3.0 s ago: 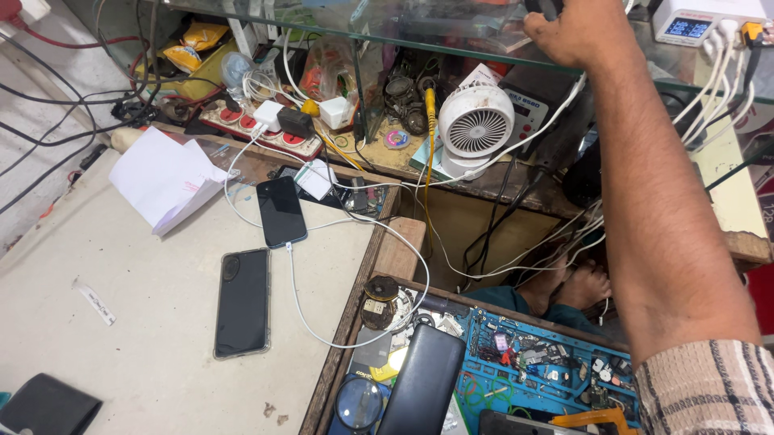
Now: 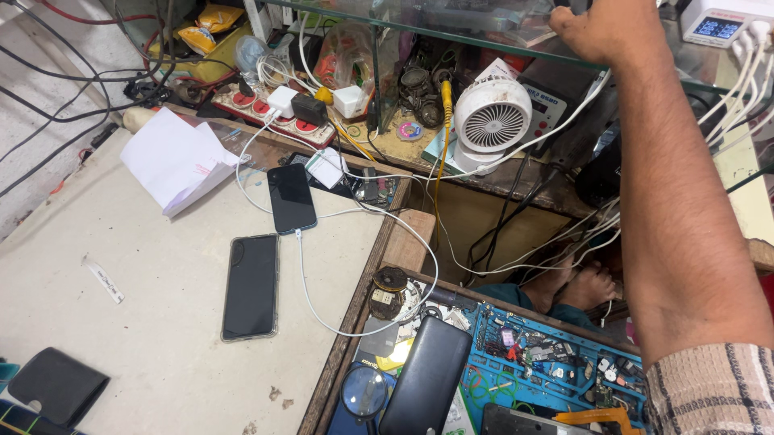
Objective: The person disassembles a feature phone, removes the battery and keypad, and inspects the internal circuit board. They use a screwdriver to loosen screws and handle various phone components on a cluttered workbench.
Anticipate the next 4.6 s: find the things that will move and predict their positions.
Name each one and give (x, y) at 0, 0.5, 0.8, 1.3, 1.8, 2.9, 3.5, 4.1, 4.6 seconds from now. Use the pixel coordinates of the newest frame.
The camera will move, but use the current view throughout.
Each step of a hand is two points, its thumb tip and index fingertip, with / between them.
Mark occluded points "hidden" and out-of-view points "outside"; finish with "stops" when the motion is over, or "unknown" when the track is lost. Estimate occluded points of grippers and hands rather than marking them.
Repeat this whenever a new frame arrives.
right hand: (558, 19)/outside (555, 21)/outside (553, 9)/(589, 7) (588, 361)/(661, 313) outside outside outside outside outside

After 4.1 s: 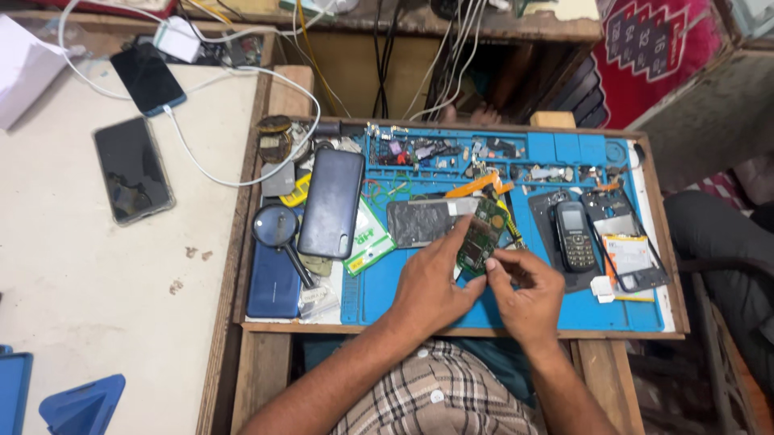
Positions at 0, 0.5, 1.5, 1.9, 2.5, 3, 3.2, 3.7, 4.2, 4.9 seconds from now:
green phone circuit board with small screen: (481, 237) (471, 236) (466, 230) (463, 241) (463, 246) (470, 237) (474, 231) (496, 230) (490, 237) (453, 232)
left hand: (484, 279)/(465, 209) (476, 272)/(460, 215) (469, 268)/(448, 207) (468, 270)/(447, 195) (464, 278)/(459, 198) (464, 279)/(460, 192) (466, 278)/(460, 191) (470, 264)/(472, 212) (469, 264)/(474, 218) (417, 260)/(417, 219)
right hand: (492, 262)/(494, 251) (483, 259)/(487, 251) (477, 253)/(481, 244) (472, 259)/(477, 249) (472, 263)/(475, 257) (485, 248)/(493, 231) (495, 235)/(502, 217) (529, 228)/(530, 212) (534, 231)/(529, 216) (494, 244)/(502, 205)

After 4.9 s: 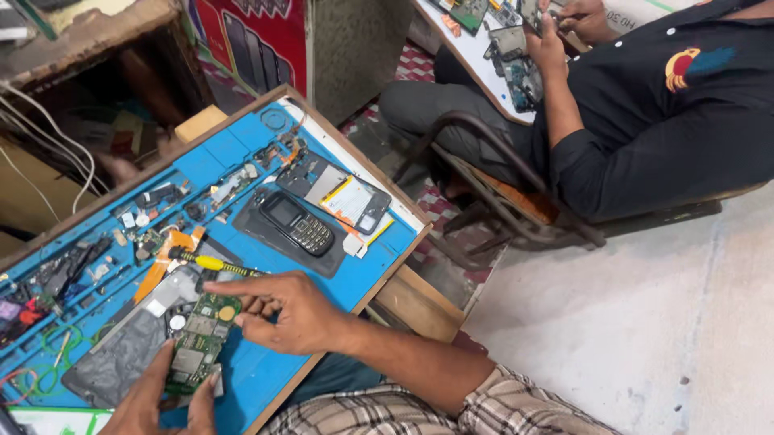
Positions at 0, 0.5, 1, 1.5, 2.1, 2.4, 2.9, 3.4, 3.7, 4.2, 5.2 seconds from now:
green phone circuit board with small screen: (203, 336) (222, 332) (239, 317) (220, 317) (205, 313) (204, 320) (228, 319) (223, 316) (190, 284) (203, 282) (233, 314)
left hand: (204, 379)/(165, 344) (218, 379)/(180, 341) (226, 383)/(187, 345) (229, 354)/(177, 316) (227, 346)/(180, 307) (217, 350)/(167, 316) (230, 361)/(181, 334) (227, 371)/(156, 345) (214, 329)/(147, 310) (224, 324)/(160, 303) (257, 363)/(189, 344)
right hand: (240, 322)/(210, 287) (259, 317)/(232, 281) (275, 302)/(256, 267) (235, 327)/(231, 314) (235, 329)/(232, 314) (236, 335)/(235, 328) (246, 327)/(245, 323) (259, 307)/(260, 304) (232, 291)/(229, 286) (238, 285)/(236, 283) (262, 314)/(261, 310)

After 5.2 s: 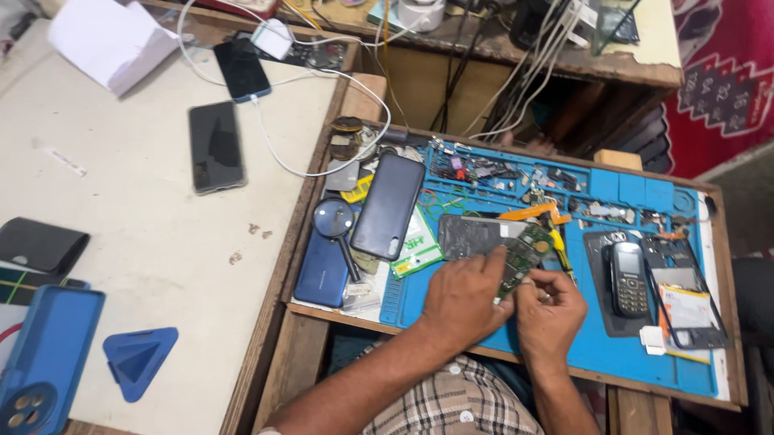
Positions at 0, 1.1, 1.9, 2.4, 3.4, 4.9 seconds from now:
green phone circuit board with small screen: (522, 259) (523, 253) (523, 270) (512, 279) (513, 279) (522, 291)
left hand: (512, 299)/(499, 247) (509, 291)/(498, 240) (489, 290)/(505, 252) (489, 291)/(501, 262) (491, 282)/(496, 271) (496, 289)/(504, 281)
right hand: (525, 278)/(526, 275) (527, 278)/(529, 270) (539, 261)/(539, 249) (527, 276)/(529, 266) (518, 273)/(518, 271) (523, 288)/(522, 276)

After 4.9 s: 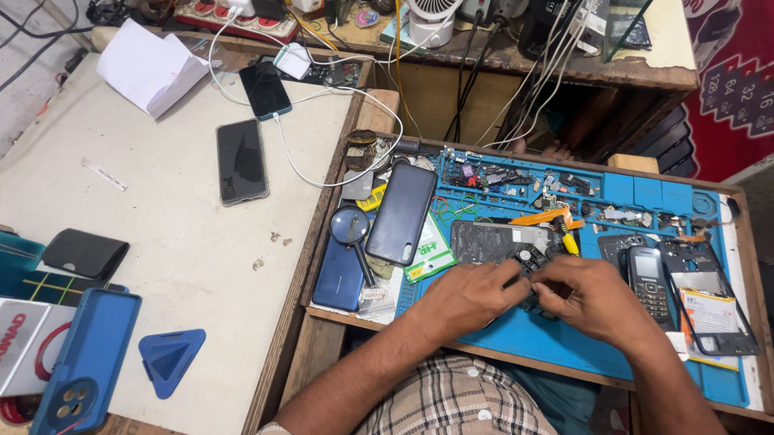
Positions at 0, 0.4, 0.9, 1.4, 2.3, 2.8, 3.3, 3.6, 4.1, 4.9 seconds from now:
green phone circuit board with small screen: (536, 296) (539, 300) (542, 287) (529, 270) (508, 235) (523, 255) (530, 262) (538, 272) (539, 276) (532, 279)
metal keypad grid frame: hidden hidden hidden (515, 286) (542, 259) hidden hidden hidden hidden (552, 240)
left hand: (508, 294)/(515, 286) (503, 292)/(524, 280) (502, 282)/(520, 260) (497, 282)/(507, 243) (480, 264)/(522, 265) (494, 280)/(527, 284) (496, 287)/(530, 294) (501, 296)/(534, 304) (501, 300)/(534, 310) (498, 300)/(532, 311)
right hand: (537, 293)/(535, 281) (538, 283)/(538, 276) (550, 260)/(549, 262) (565, 257)/(558, 259) (554, 265)/(551, 253) (538, 284)/(537, 272) (541, 280)/(559, 250) (548, 285)/(581, 242) (562, 281)/(577, 271) (570, 288)/(597, 263)

